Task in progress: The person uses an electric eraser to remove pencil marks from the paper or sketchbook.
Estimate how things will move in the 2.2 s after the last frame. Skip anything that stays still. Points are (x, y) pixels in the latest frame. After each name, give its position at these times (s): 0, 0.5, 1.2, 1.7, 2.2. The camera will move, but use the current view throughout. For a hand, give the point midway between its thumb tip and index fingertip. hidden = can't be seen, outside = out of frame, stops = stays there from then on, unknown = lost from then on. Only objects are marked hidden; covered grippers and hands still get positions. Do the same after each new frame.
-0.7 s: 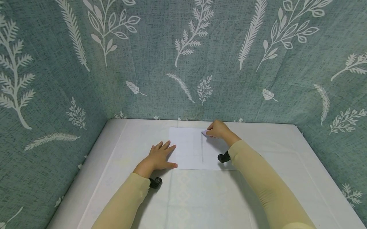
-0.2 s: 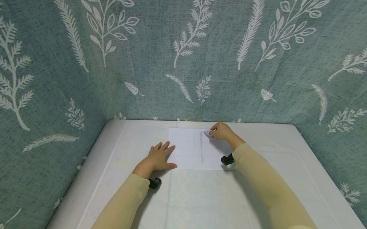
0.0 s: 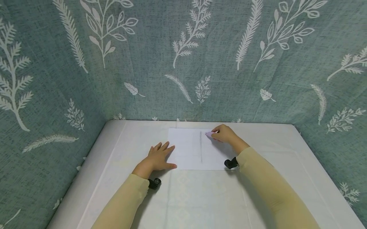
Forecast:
light purple electric eraser: (211, 134) (221, 139) (235, 143) (238, 146) hidden
right hand: (207, 134) (216, 139) (229, 143) (231, 145) unknown

